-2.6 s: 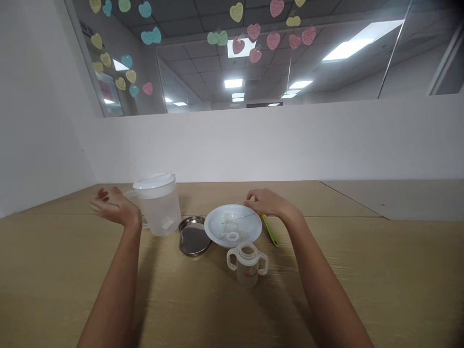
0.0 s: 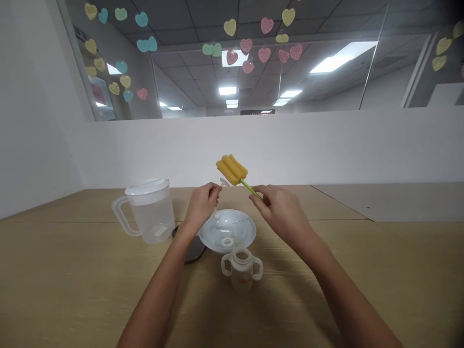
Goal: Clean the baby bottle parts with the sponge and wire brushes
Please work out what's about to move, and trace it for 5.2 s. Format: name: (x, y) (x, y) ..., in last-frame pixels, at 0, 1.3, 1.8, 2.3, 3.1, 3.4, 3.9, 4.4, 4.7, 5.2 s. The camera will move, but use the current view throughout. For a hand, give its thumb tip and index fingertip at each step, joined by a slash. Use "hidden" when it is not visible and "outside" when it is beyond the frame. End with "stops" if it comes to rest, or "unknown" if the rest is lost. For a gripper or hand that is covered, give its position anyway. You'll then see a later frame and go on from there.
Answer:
yellow sponge brush with green handle: (243, 182) (243, 188) (245, 202) (243, 203) (237, 220) (238, 216) (237, 221) (242, 209) (253, 196) (256, 195)
bottle straw with white weight and clear disc: (218, 193) (213, 194) (216, 191) (215, 189) (227, 197) (233, 200) (226, 198) (207, 185) (179, 187) (186, 227)
left hand: (220, 187)/(222, 195) (217, 187)/(217, 195) (221, 190)/(220, 191) (218, 187)/(217, 188) (231, 196)/(234, 197) (237, 199)/(239, 201) (233, 198)/(232, 198) (208, 180)/(203, 181) (187, 188)/(183, 191) (196, 219)/(194, 218)
right hand: (254, 197)/(251, 199) (256, 201)/(257, 207) (257, 210)/(263, 221) (255, 211)/(261, 223) (249, 225)/(257, 238) (249, 221)/(258, 233) (254, 226)/(262, 243) (255, 214)/(263, 228) (270, 203)/(279, 218) (272, 200)/(269, 211)

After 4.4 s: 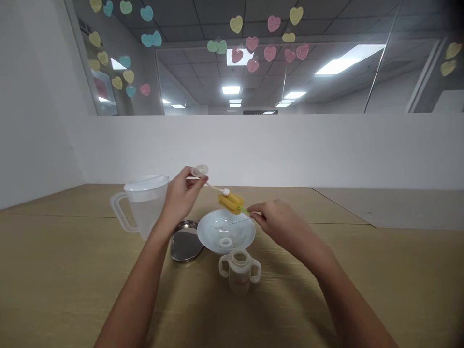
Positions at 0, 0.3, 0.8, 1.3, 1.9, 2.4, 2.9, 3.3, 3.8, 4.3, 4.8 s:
yellow sponge brush with green handle: (243, 210) (257, 197) (260, 196) (258, 198) (259, 202) (261, 202) (262, 203) (261, 206) (262, 206) (249, 197) (241, 196)
bottle straw with white weight and clear disc: (208, 183) (177, 184) (183, 225) (181, 235) (180, 240) stops
clear bottle cap: (225, 233) (225, 233) (225, 233) (225, 233) (225, 233) (225, 233) (225, 233) (228, 233) (226, 230) (215, 179) (217, 190)
left hand: (209, 178)/(203, 179) (187, 186)/(183, 189) (194, 218)/(193, 217) (195, 228)/(190, 232) (193, 234)/(188, 236) (223, 216)/(224, 212) (228, 235)/(235, 231) (226, 234)/(233, 230) (221, 234)/(231, 224) (216, 180)/(210, 172) (224, 190)/(219, 185)
right hand: (256, 215)/(263, 230) (272, 204)/(280, 220) (274, 201)/(271, 212) (274, 202)/(265, 206) (274, 206)/(265, 208) (273, 210)/(266, 204) (275, 212)/(268, 203) (275, 214)/(267, 205) (274, 213)/(267, 205) (266, 207)/(258, 203) (259, 207)/(248, 205)

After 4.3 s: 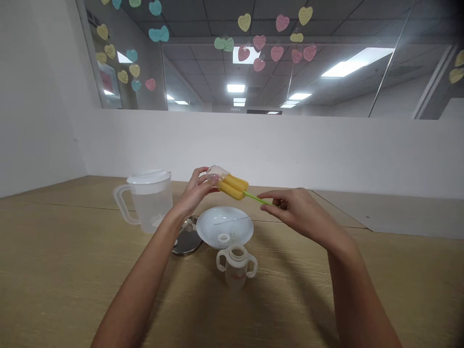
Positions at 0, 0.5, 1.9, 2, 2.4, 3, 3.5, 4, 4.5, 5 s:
yellow sponge brush with green handle: (248, 194) (240, 193) (260, 187) (263, 180) (250, 182) (259, 189) (257, 192) stops
clear bottle cap: (216, 175) (217, 185) (199, 172) (197, 172) hidden (189, 191) (187, 226) (189, 229) stops
left hand: (217, 177)/(211, 169) (225, 186)/(219, 182) (200, 176)/(198, 161) (200, 177)/(195, 161) (216, 193)/(210, 174) (193, 195)/(190, 183) (187, 230)/(190, 216) (189, 231)/(195, 217) (196, 218)/(196, 199) (233, 235)/(235, 234)
right hand: (264, 204)/(257, 200) (258, 204)/(247, 202) (276, 197)/(266, 193) (278, 192)/(270, 187) (266, 195)/(256, 188) (277, 201)/(267, 194) (274, 202)/(264, 199) stops

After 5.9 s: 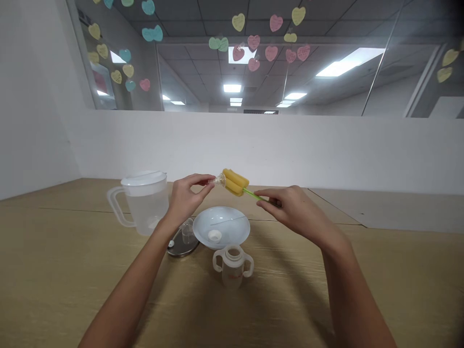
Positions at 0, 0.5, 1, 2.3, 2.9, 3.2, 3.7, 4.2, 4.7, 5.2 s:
yellow sponge brush with green handle: (248, 190) (246, 192) (240, 195) (243, 195) (240, 197) (243, 194) (235, 202) stops
clear silicone nipple: (220, 179) (218, 180) (214, 184) (216, 185) (212, 185) (219, 185) (182, 195) (177, 225) stops
left hand: (215, 184)/(215, 179) (215, 184)/(215, 181) (212, 181)/(204, 196) (217, 187)/(214, 187) (211, 181)/(205, 192) (216, 188)/(214, 185) (183, 195)/(176, 200) (173, 225)/(176, 224) (180, 221)/(176, 219) (201, 210)/(199, 213)
right hand: (261, 202)/(257, 209) (259, 202)/(251, 202) (256, 205)/(250, 207) (258, 204)/(253, 208) (255, 206)/(250, 209) (258, 203)/(252, 205) (252, 212)/(242, 209) stops

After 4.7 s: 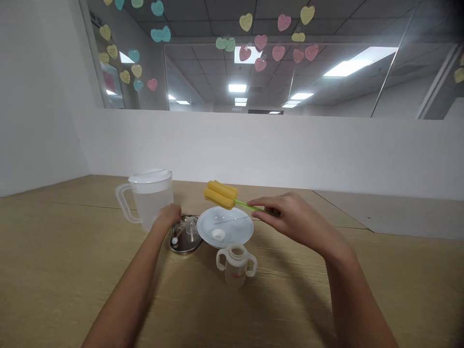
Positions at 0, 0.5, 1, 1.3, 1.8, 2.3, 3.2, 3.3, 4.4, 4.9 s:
yellow sponge brush with green handle: (238, 202) (240, 201) (240, 200) (242, 200) (248, 193) (246, 188) (243, 202) (245, 203) (254, 193) (255, 193)
small white collar ring: (218, 234) (218, 234) (219, 231) (221, 225) (222, 182) (223, 179) (221, 194) (220, 196) (182, 203) (183, 211)
left hand: (184, 219)/(180, 216) (205, 208)/(203, 211) (226, 237)/(219, 235) (222, 231)/(223, 224) (224, 191)/(219, 176) (225, 188)/(221, 173) (223, 203)/(225, 161) (218, 203)/(219, 160) (189, 207)/(184, 202) (187, 210)/(182, 216)
right hand: (256, 212)/(246, 210) (258, 212)/(248, 208) (259, 211)/(248, 208) (260, 210)/(249, 207) (263, 203)/(254, 203) (262, 200)/(252, 199) (261, 210)/(253, 212) (265, 210)/(256, 212) (271, 203)/(261, 199) (272, 203)/(262, 199)

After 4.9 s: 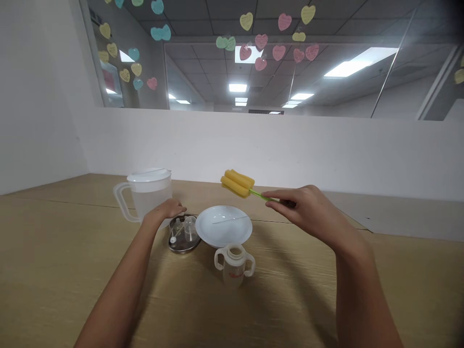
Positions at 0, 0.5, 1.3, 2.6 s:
yellow sponge brush with green handle: (254, 192) (253, 193) (251, 194) (253, 213)
small white collar ring: (181, 210) (181, 213) (182, 222) hidden
left hand: (186, 209)/(181, 215) (180, 219)/(184, 212) (177, 226)/(186, 215) (229, 244)/(239, 223)
right hand: (271, 202)/(261, 198) (270, 203)/(260, 200) (268, 204)/(259, 201) (260, 216)/(258, 216)

